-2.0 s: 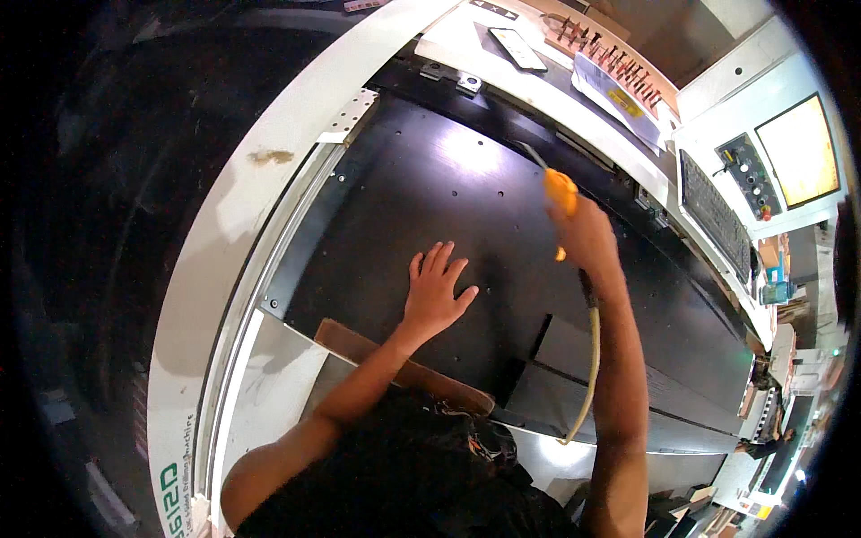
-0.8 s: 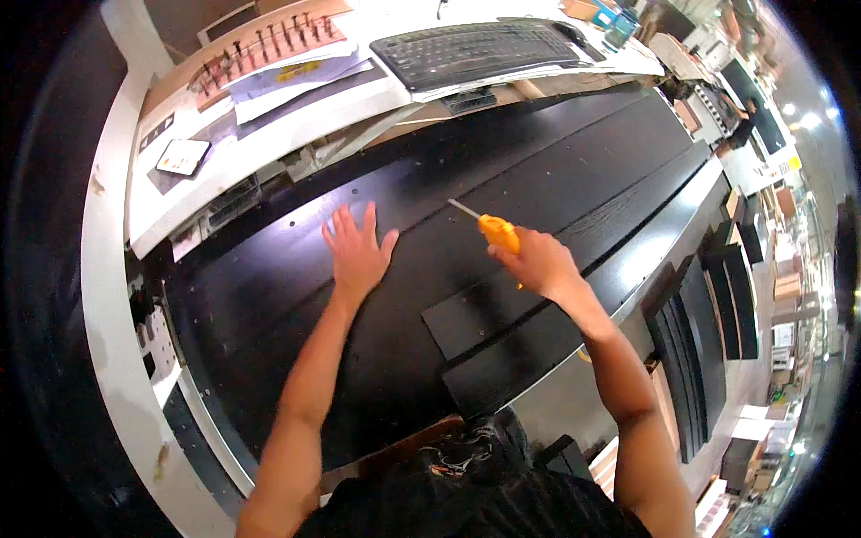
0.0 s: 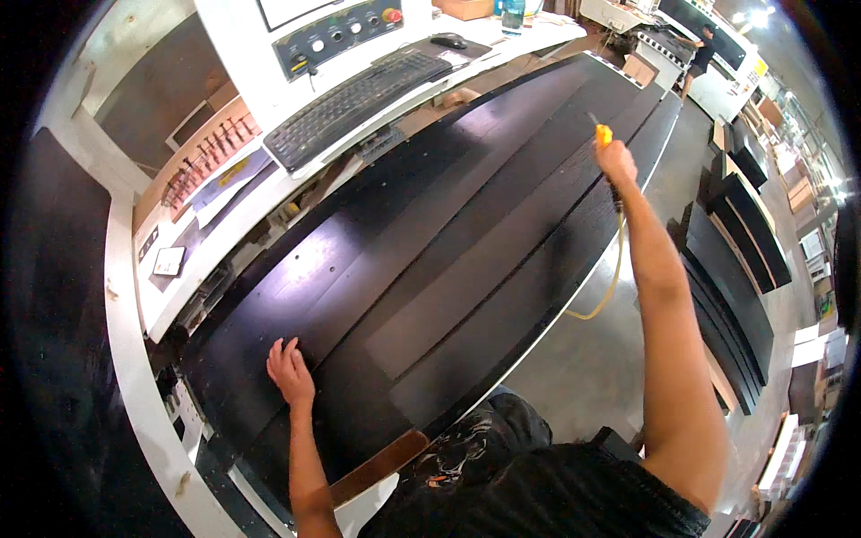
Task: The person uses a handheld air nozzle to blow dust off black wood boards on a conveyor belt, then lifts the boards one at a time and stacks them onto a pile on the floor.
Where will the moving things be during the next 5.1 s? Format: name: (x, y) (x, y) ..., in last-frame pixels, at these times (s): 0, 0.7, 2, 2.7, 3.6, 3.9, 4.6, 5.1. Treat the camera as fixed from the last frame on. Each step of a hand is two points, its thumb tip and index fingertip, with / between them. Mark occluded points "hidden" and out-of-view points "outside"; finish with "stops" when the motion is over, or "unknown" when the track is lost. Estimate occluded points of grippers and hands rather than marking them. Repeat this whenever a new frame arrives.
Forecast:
yellow air blow gun: (604, 136) hidden (603, 85) (650, 83) (624, 228) stops
long black wood board: (451, 208) (461, 204) (506, 173) (505, 172) (511, 159) (503, 157) (528, 165) (550, 170)
left hand: (295, 351)/(293, 342) (308, 322)/(306, 316) (481, 212)/(454, 186) (475, 215)/(451, 188) (502, 204)/(476, 169) (498, 205)/(476, 176) (544, 230)/(522, 193) (535, 234)/(513, 186)
right hand: (594, 142)/(606, 155) (624, 362)/(622, 371) (599, 90)/(610, 98) (649, 91)/(653, 105) (616, 232)/(614, 228) (640, 214)/(639, 209) (578, 133)/(564, 135) (600, 131)/(588, 134)

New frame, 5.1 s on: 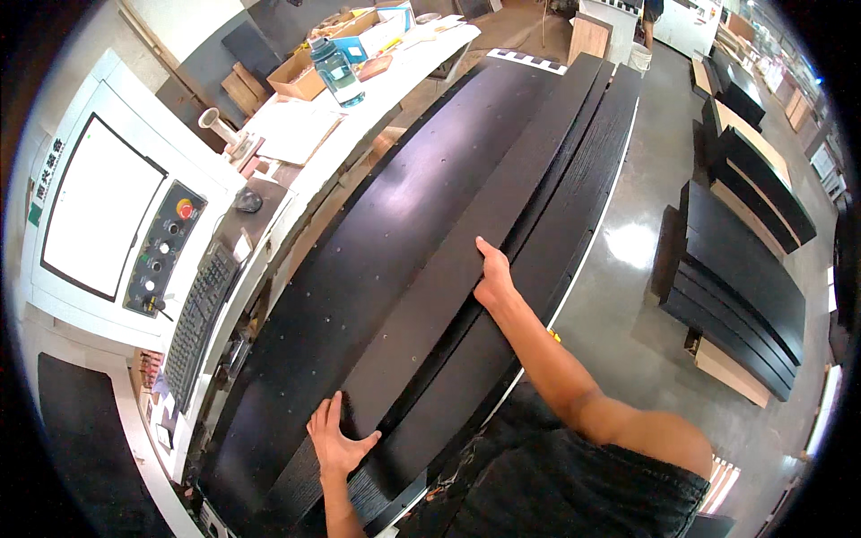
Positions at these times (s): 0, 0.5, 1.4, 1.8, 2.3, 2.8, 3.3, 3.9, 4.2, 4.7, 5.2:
long black wood board: (464, 256) (461, 278) (422, 343) (413, 342) (426, 364) stops
long black wood board: (538, 276) (538, 276) (538, 276) (538, 276) (463, 402) (453, 430) (351, 462) (282, 422) (258, 401) (238, 389) (231, 402)
left hand: (375, 435)/(337, 395) (388, 422)/(363, 386) (389, 441)/(354, 406) (386, 438)/(351, 403) (423, 494)/(383, 462) (392, 531)/(360, 513) outside/(288, 533) (266, 500)/(242, 477) (242, 464)/(222, 461) (223, 435)/(212, 440) (221, 442)/(208, 448)
right hand: (479, 234)/(467, 237) (478, 265)/(486, 250) (487, 304)/(431, 282) (485, 301)/(431, 276) (498, 261)/(505, 226) (507, 380)/(502, 375) (371, 449)/(374, 442) (326, 367)/(324, 346) (317, 354)/(302, 313) (281, 329)/(275, 301) (270, 347)/(263, 322)

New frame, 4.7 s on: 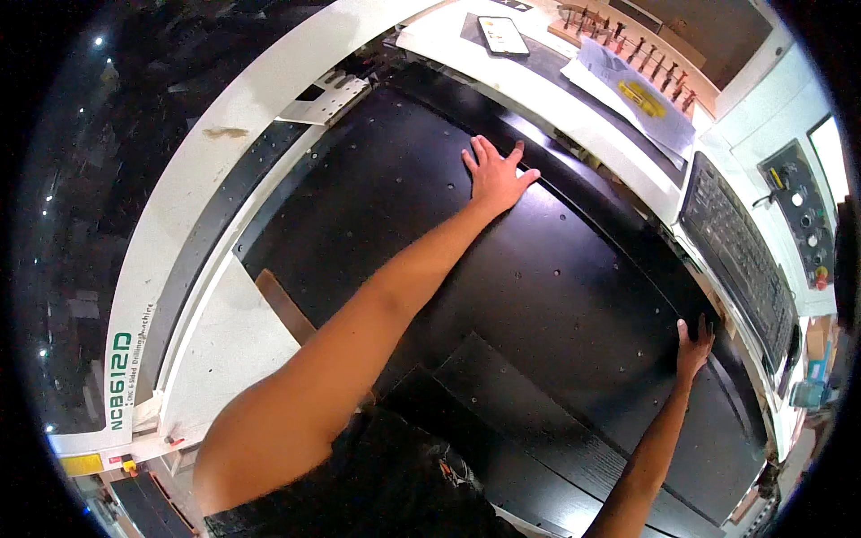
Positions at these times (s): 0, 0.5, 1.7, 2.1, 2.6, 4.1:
long black wood board: (605, 215) (584, 193) (616, 214) (622, 216) (628, 219) (652, 333)
left hand: (539, 176)/(516, 141) (521, 165)/(490, 122) (511, 158)/(483, 120) (511, 159)/(484, 122) (512, 158)/(485, 121) (459, 299)/(479, 285)
right hand: (681, 320)/(705, 313) (665, 298)/(688, 290) (624, 254)/(642, 254) (624, 257)/(642, 257) (623, 256)/(641, 258) (347, 484)/(354, 489)

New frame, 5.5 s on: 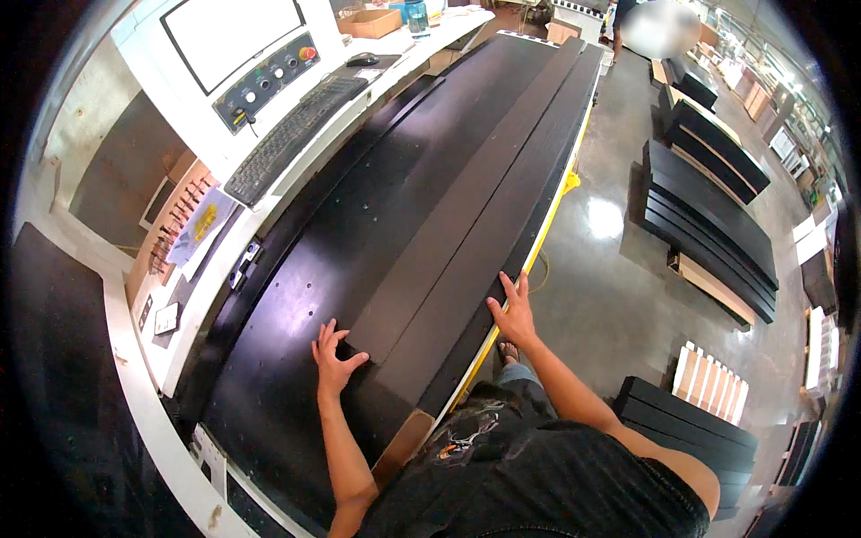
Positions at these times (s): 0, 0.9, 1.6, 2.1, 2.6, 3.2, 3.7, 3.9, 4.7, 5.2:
long black wood board: (471, 186) (480, 179) (466, 185) (459, 195) (459, 189) (443, 187) (453, 185) (470, 163) (498, 129) (497, 125)
long black wood board: (500, 222) (520, 167) stops
left hand: (367, 355)/(348, 333) (358, 345)/(344, 342) (385, 362)/(371, 377) (380, 357)/(373, 367) (379, 356)/(370, 366) (380, 352)/(362, 360) (379, 345)/(343, 354) (385, 339)/(338, 319) (378, 341)/(341, 307) (379, 342)/(341, 309)
right hand: (490, 300)/(504, 272) (522, 231)/(532, 217) (430, 243)/(421, 228) (419, 252)/(412, 240) (416, 249)/(410, 238) (403, 241)/(400, 230) (467, 220)/(428, 196) (465, 217)/(427, 192) (464, 224)/(428, 197) (463, 223)/(431, 198)

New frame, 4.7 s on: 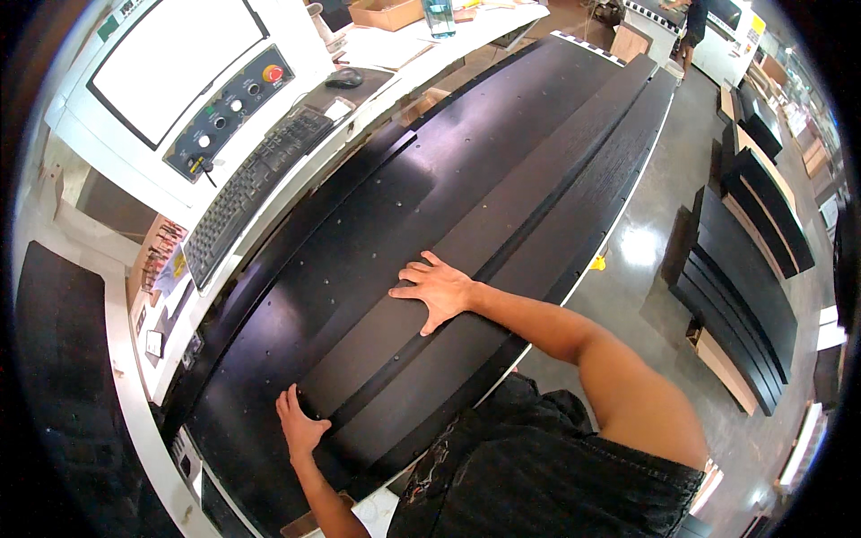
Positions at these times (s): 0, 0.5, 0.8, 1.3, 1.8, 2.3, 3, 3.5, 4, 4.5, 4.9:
long black wood board: (491, 229) (493, 221) (493, 221) (493, 225) (473, 239) (467, 250) (456, 259) (452, 258) stops
left hand: (324, 423)/(293, 386) (326, 423)/(294, 387) (326, 422)/(294, 386) (328, 422)/(294, 386) (328, 419)/(293, 385) (324, 429)/(289, 432) (301, 429)/(295, 437) stops
right hand: (429, 331)/(393, 292) (428, 330)/(396, 293) (428, 332)/(396, 295) (427, 332)/(395, 294) (427, 330)/(395, 288) (422, 346)/(389, 304) (418, 346)/(385, 304) stops

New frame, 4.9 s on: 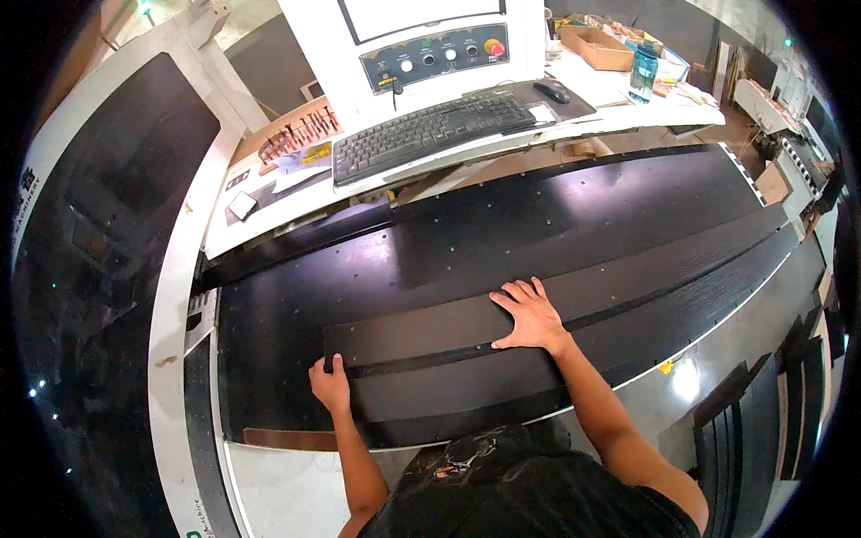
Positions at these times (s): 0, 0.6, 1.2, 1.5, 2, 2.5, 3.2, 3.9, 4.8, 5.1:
long black wood board: (565, 295) (566, 294) (567, 293) (564, 293) (558, 296) (554, 294) (550, 297) (539, 305) (524, 312) (524, 316)
left hand: (337, 356)/(325, 359) (335, 356)/(324, 359) (336, 356)/(325, 359) (334, 357)/(324, 360) (335, 358)/(328, 359) (335, 362)/(325, 356) (336, 364)/(326, 360) (338, 365)/(327, 359) (336, 368)/(326, 364) (331, 375)/(323, 370)

